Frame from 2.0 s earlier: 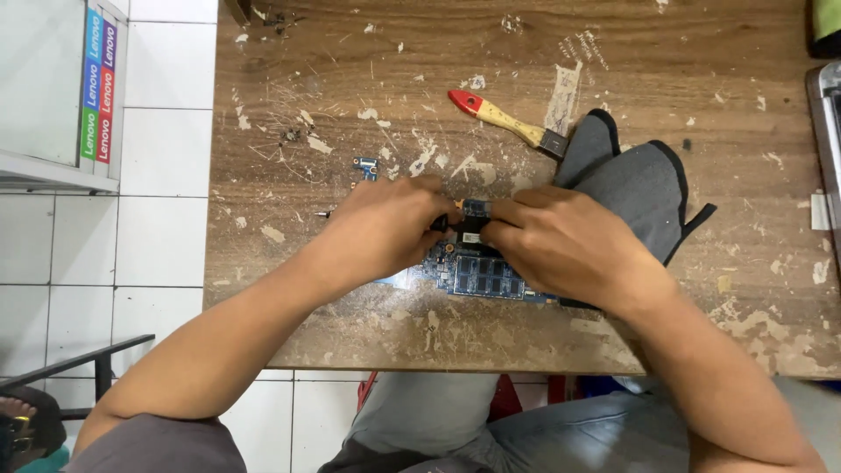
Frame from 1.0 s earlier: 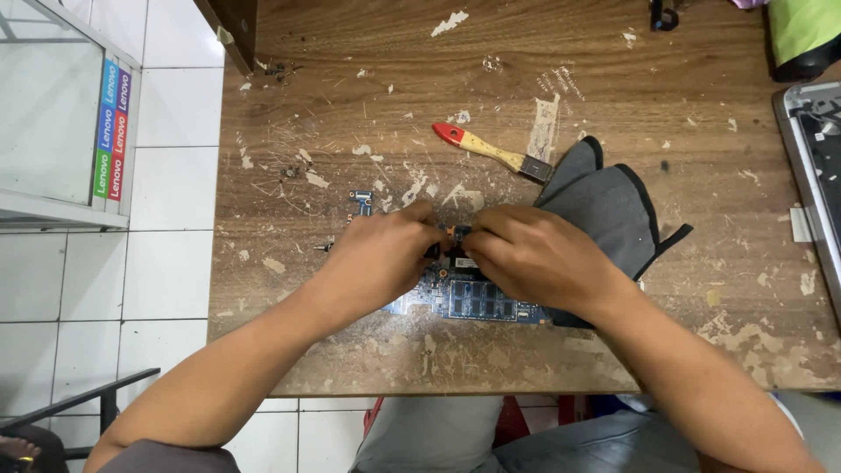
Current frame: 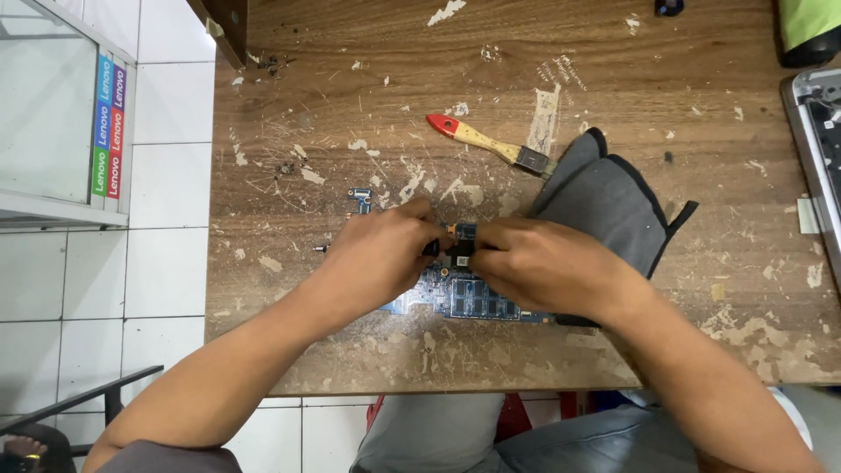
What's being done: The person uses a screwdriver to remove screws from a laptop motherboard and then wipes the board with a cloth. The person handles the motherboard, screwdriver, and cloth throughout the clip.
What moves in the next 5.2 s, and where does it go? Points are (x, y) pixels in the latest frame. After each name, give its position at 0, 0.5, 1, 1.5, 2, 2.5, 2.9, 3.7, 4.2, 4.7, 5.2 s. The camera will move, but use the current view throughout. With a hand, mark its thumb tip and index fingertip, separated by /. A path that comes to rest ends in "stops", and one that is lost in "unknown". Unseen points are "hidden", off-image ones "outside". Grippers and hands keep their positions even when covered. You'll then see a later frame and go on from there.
right hand: (488, 271)/(487, 269) (483, 277)/(481, 275) (485, 282)/(487, 279) (496, 266)/(491, 261) (497, 275)/(497, 273) (478, 277)/(478, 276) (483, 274)/(482, 274) (480, 255)/(479, 254) (475, 257)/(476, 256) (487, 263)/(488, 261) (486, 268)/(489, 268)

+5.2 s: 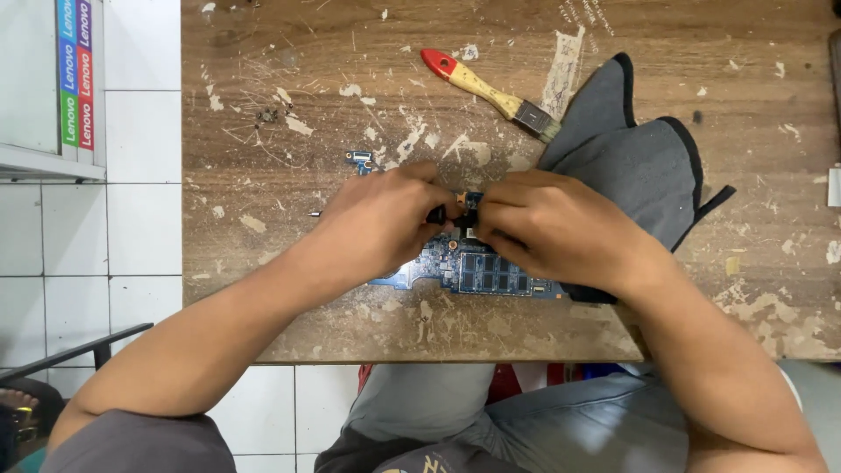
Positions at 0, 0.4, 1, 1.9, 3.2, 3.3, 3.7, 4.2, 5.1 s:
grey cloth with black trim: (633, 168) (630, 170) (636, 161) (645, 152) (661, 172) (671, 163) (710, 253) (727, 255) (755, 335)
orange and black screwdriver: (435, 214) (433, 215) (434, 214) (431, 215) (427, 223) (429, 221) (437, 232) (462, 257) (469, 270)
left hand: (431, 227)/(443, 223) (432, 229)/(444, 223) (437, 226)/(447, 224) (438, 228)/(447, 223) (456, 237)/(461, 220) (457, 237)/(460, 219) (456, 232)/(464, 221) (500, 274)/(496, 227) (500, 295)/(502, 235)
right hand: (492, 235)/(495, 235) (487, 228)/(487, 228) (504, 236)/(499, 235) (521, 240)/(516, 238) (567, 264)/(559, 273) (566, 246)/(565, 255) (669, 185)/(679, 180) (587, 280)/(599, 278) (619, 324)/(622, 329)

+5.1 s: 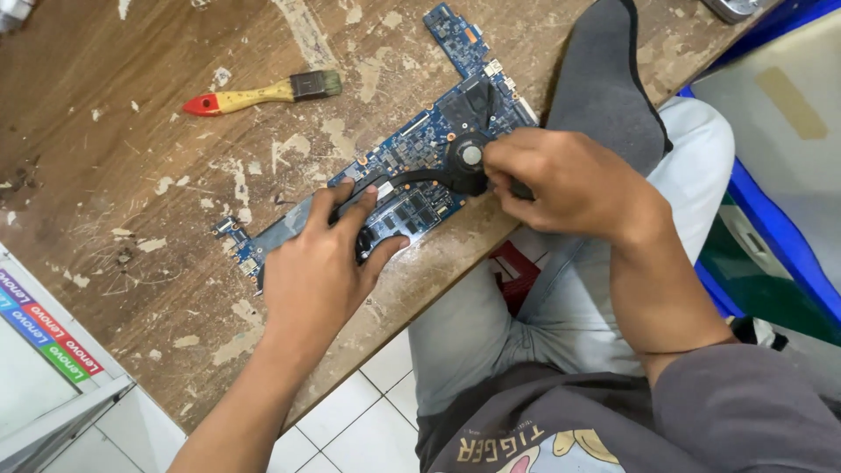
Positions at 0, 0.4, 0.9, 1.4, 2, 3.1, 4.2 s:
grey cloth with black trim: (605, 105) (599, 114) (621, 131) (592, 133) (593, 125) (590, 129) (587, 120)
left hand: (403, 240)/(369, 194) (403, 242)/(370, 194) (402, 242)/(369, 195) (403, 244)/(369, 195) (404, 243)/(369, 196) (400, 242)/(364, 192) (324, 168)/(305, 134)
right hand: (510, 184)/(510, 186) (487, 174)/(494, 182) (494, 157)/(500, 163) (481, 163)/(481, 167) (465, 155)/(469, 151) (453, 135)/(478, 147) (458, 153)/(468, 158)

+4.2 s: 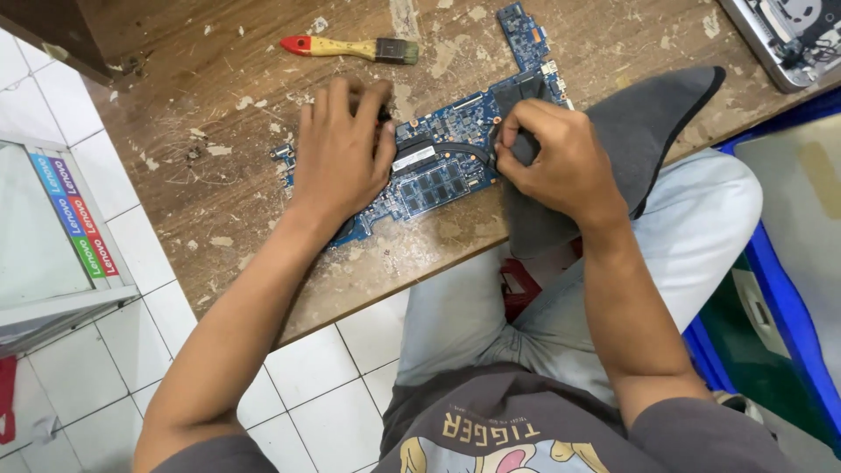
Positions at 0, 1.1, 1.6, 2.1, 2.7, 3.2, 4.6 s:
grey cloth with black trim: (628, 138) (627, 142) (626, 145) (620, 142) (616, 149) (630, 141) (633, 121)
left hand: (388, 123)/(381, 89) (345, 111)/(346, 97) (350, 152)/(351, 143) (350, 172)/(351, 168) (328, 196)/(327, 195) (376, 166)/(375, 167) (476, 185)/(468, 146)
right hand: (505, 143)/(514, 147) (511, 138)/(515, 141) (509, 137)/(514, 140) (508, 135)/(513, 141) (509, 134)/(514, 143) (502, 142)/(519, 149) (512, 121)/(533, 125)

